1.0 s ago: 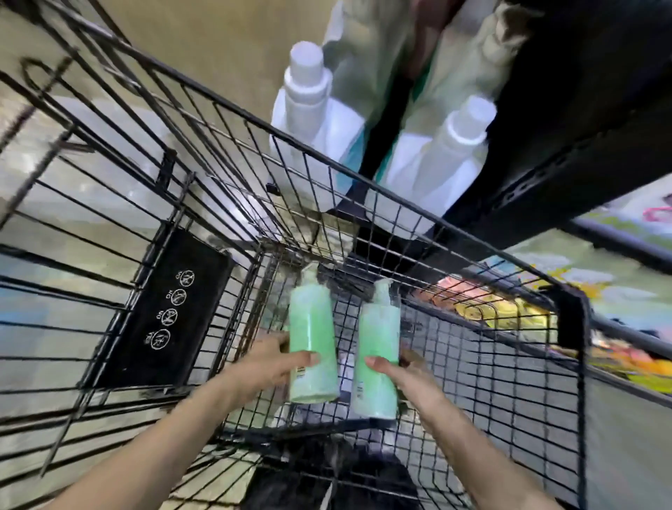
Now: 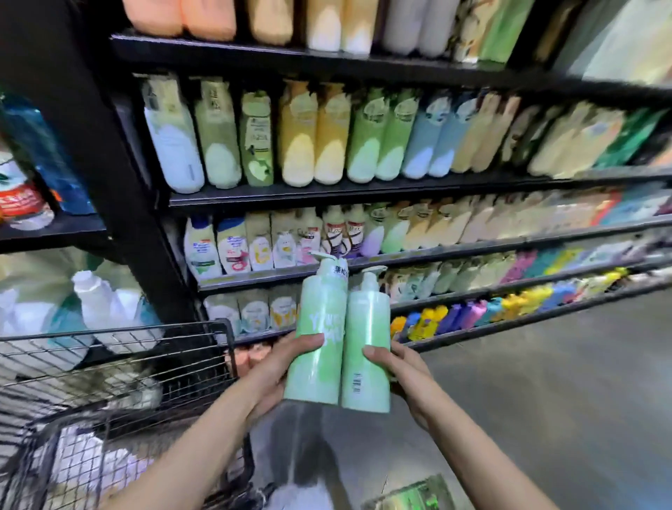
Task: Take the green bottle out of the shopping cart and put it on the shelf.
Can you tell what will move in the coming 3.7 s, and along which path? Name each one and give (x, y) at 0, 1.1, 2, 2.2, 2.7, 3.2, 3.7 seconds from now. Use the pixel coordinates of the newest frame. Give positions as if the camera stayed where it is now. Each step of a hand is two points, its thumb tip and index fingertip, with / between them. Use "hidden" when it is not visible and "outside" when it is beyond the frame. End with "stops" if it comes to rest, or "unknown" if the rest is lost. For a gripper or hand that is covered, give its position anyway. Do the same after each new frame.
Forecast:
green pump bottle: (319, 336) (527, 125) (528, 18) (523, 19) (524, 19) (527, 18) (506, 16)
green pump bottle: (366, 347) (554, 135) (553, 24) (549, 22) (549, 24) (548, 24) (530, 20)
left hand: (329, 352)/(338, 343) (544, 128)/(534, 123) (538, 30)/(522, 17) (535, 30)/(510, 24) (528, 45)/(504, 35) (536, 48)/(508, 28) (509, 44)/(492, 48)
right hand: (365, 357)/(357, 346) (555, 136)/(542, 135) (543, 39)/(550, 26) (535, 37)/(548, 28) (542, 44)/(550, 29) (538, 51)/(549, 31) (518, 47)/(524, 33)

